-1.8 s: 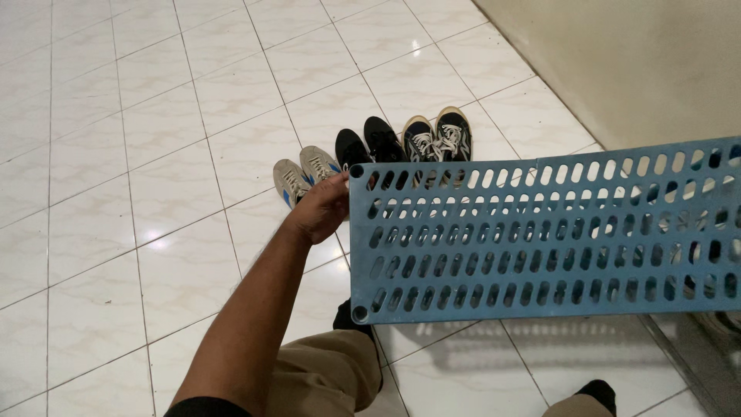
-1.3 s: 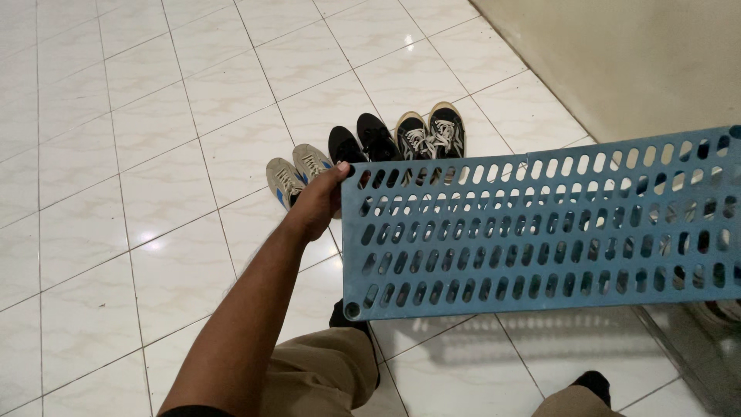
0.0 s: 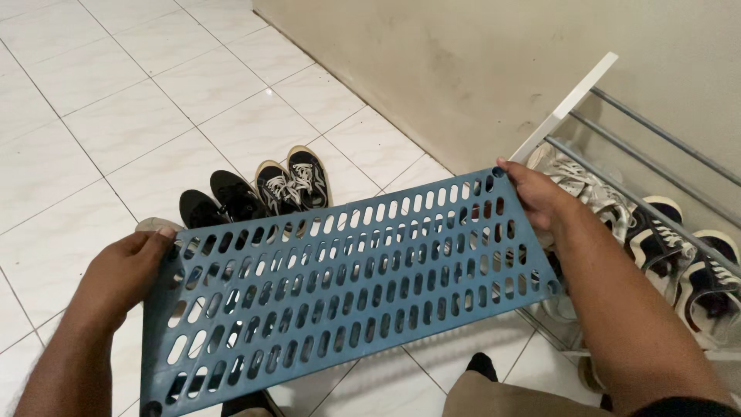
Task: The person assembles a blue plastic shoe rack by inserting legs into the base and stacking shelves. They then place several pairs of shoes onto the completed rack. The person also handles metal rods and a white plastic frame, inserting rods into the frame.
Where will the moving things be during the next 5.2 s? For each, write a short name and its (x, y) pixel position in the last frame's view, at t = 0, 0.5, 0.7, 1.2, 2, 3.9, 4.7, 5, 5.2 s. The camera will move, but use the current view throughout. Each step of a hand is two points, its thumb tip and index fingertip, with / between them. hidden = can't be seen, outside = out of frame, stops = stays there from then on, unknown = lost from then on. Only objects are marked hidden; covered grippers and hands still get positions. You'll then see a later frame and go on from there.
blue plastic shoe rack: (347, 284) (344, 283) (343, 285) (347, 288) (348, 292) (400, 267) (403, 256) stops
left hand: (164, 230)/(160, 246) (163, 230)/(156, 247) (161, 230)/(156, 250) (163, 232)/(158, 250) (169, 231)/(164, 249) (214, 387)/(217, 331) (255, 309)/(256, 300) (223, 329)/(238, 302) (220, 336)/(238, 302)
right hand: (500, 160)/(482, 183) (490, 161)/(480, 182) (490, 162)/(481, 183) (471, 108)/(464, 114) (452, 136)/(451, 127) (524, 222)/(527, 215) (464, 276)/(467, 244) (460, 271)/(456, 248) (460, 270)/(458, 247)

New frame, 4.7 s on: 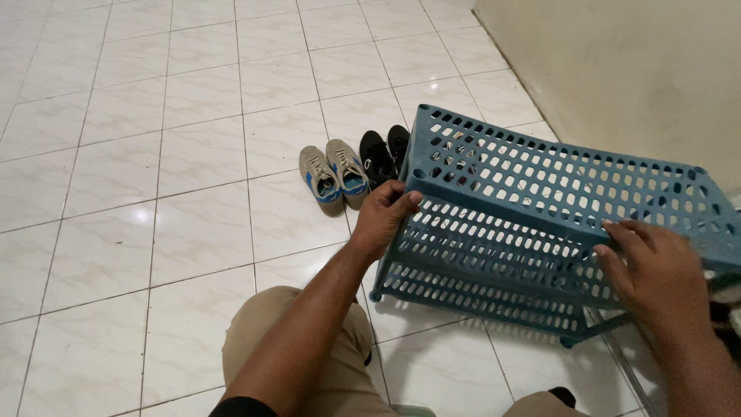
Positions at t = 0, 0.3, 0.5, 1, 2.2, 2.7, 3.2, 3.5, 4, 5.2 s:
blue plastic shoe rack: (550, 208) (547, 214) (543, 214) (543, 213) (552, 221) (532, 228) (518, 227) (531, 222) (509, 233) (588, 31)
left hand: (417, 196)/(415, 195) (391, 199)/(401, 192) (388, 203)/(402, 192) (386, 203)/(401, 199) (424, 169)/(382, 137) (419, 182)/(380, 145) (431, 200)/(391, 162) (409, 187)/(375, 166) (332, 242)/(348, 242) (435, 116)/(413, 120)
right hand: (598, 253)/(614, 230) (593, 253)/(598, 233) (593, 254)/(600, 235) (593, 258)/(600, 239) (574, 295)/(582, 269) outside outside (705, 246)/(720, 253) (688, 276)/(669, 280) (633, 81)/(636, 78)

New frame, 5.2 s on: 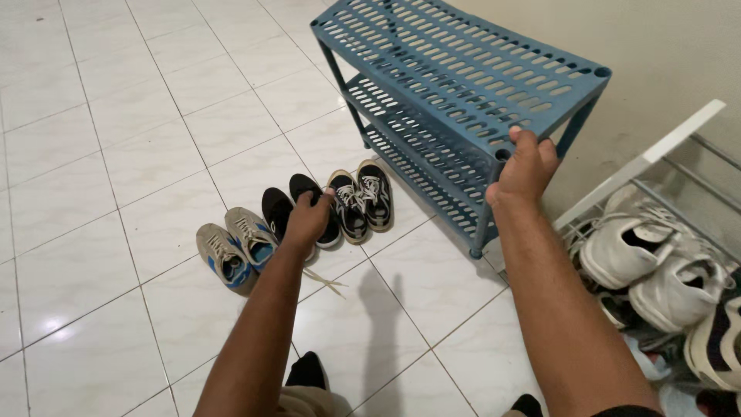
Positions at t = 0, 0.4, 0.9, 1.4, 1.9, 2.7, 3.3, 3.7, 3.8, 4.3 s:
blue plastic shoe rack: (457, 98) (472, 115) (456, 135) stops
black sneaker with white laces: (348, 205) (348, 205) (348, 205) (350, 197) (364, 169) (493, 60) (476, 83) stops
black sneaker with white laces: (375, 195) (375, 195) (375, 195) (378, 186) (400, 200) (537, 97) (543, 102) stops
all-black sneaker with white sole: (278, 214) (278, 214) (278, 214) (278, 214) (278, 214) (278, 214) (278, 214) (278, 214) (296, 217) (311, 173)
all-black sneaker with white sole: (310, 199) (310, 199) (310, 199) (310, 199) (310, 199) (310, 199) (310, 199) (310, 199) (324, 204) (348, 185)
left hand: (330, 191)/(310, 194) (356, 210)/(339, 209) (361, 229)/(357, 215) (357, 240)/(359, 233) (365, 204)/(362, 187) (466, 104)/(481, 86) (341, 191)/(331, 172) (291, 255)/(289, 239) (301, 258)/(301, 237) (301, 207)/(307, 193)
right hand: (518, 131)/(520, 125) (551, 140)/(546, 137) (513, 223)/(524, 225) (381, 236)/(385, 219) (389, 222)/(399, 219) (506, 125)/(522, 119) (401, 209)/(409, 196) (349, 247)/(338, 225) (349, 243)/(334, 220) (353, 199)/(356, 189)

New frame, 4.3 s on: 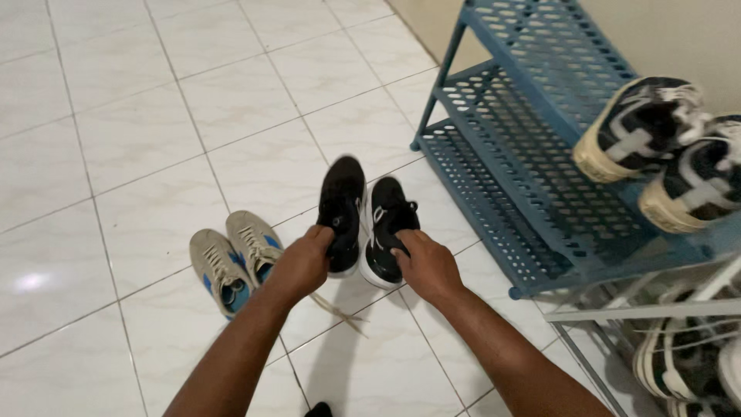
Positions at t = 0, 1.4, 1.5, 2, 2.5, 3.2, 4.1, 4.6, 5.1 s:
all-black sneaker with white sole: (340, 212) (545, 69) (545, 69) (545, 69) (545, 69) (545, 69) (545, 69) (545, 69) hidden
all-black sneaker with white sole: (388, 229) (594, 66) (594, 66) (594, 66) (594, 66) (594, 66) (594, 66) (594, 66) hidden
grey sneaker with blue stripes: (221, 271) (221, 271) (221, 271) (237, 267) (341, 303) (507, 257) (557, 219) (581, 200) (581, 200)
grey sneaker with blue stripes: (257, 246) (257, 246) (257, 246) (277, 258) (390, 302) (560, 283) (542, 210) (564, 220) (564, 220)
left hand: (327, 254)/(334, 236) (296, 302)/(286, 276) (273, 324)/(262, 303) (292, 313)/(287, 292) (370, 343)/(377, 314) (467, 303)/(477, 281) (511, 197)/(531, 174) (518, 274)/(513, 236) outside
right hand: (396, 251)/(399, 236) (411, 287)/(406, 262) (392, 325)/(390, 307) (364, 360)/(367, 348) (437, 358)/(438, 290) (516, 358)/(534, 315) (533, 227)/(565, 205) (569, 387)/(576, 351) outside

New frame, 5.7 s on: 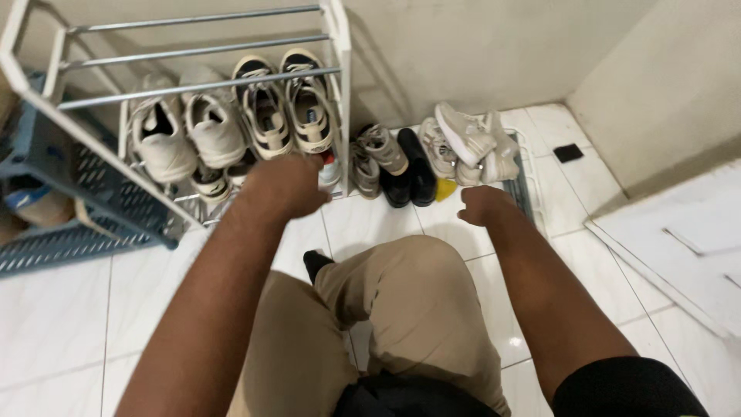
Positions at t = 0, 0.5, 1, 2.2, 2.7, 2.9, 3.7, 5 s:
bundle of metal rods: (520, 191) (520, 191) (520, 191) (520, 191) (540, 195) (539, 191) (559, 181) (421, 202)
left hand: (327, 200)/(315, 173) (399, 194)/(391, 169) (449, 193)/(441, 168) (516, 185)/(500, 177) (501, 198)/(486, 190) (494, 203)/(479, 195) (482, 205)/(467, 196) (461, 178)/(457, 177)
right hand: (461, 217)/(469, 203) (564, 229)/(576, 218) (549, 216)/(558, 206) (540, 212)/(567, 199) (540, 224)/(562, 218) (536, 226)/(554, 224) (562, 221)/(577, 221) (535, 173)/(557, 155)

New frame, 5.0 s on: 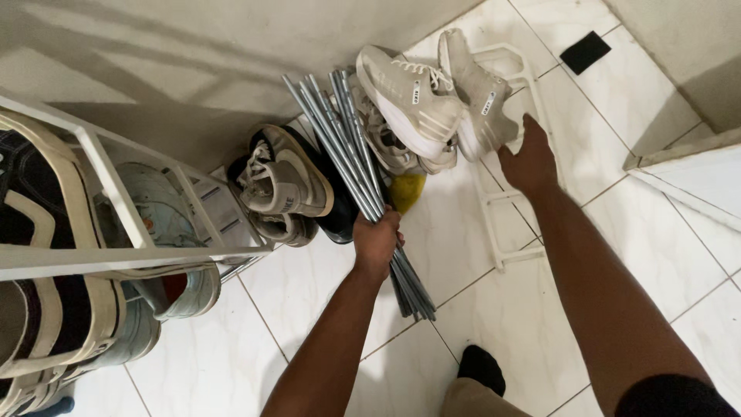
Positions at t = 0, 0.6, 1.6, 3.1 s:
bundle of metal rods: (365, 197) (371, 210) (366, 208) (343, 212)
beige running shoe: (475, 95) (490, 100) (429, 86) (415, 110)
left hand: (396, 215)/(391, 212) (396, 221)/(390, 220) (389, 219)/(383, 218) (368, 225)/(361, 223)
right hand: (500, 151)/(527, 116) (492, 158)/(516, 131) (435, 132)/(435, 110) (469, 205)/(492, 196)

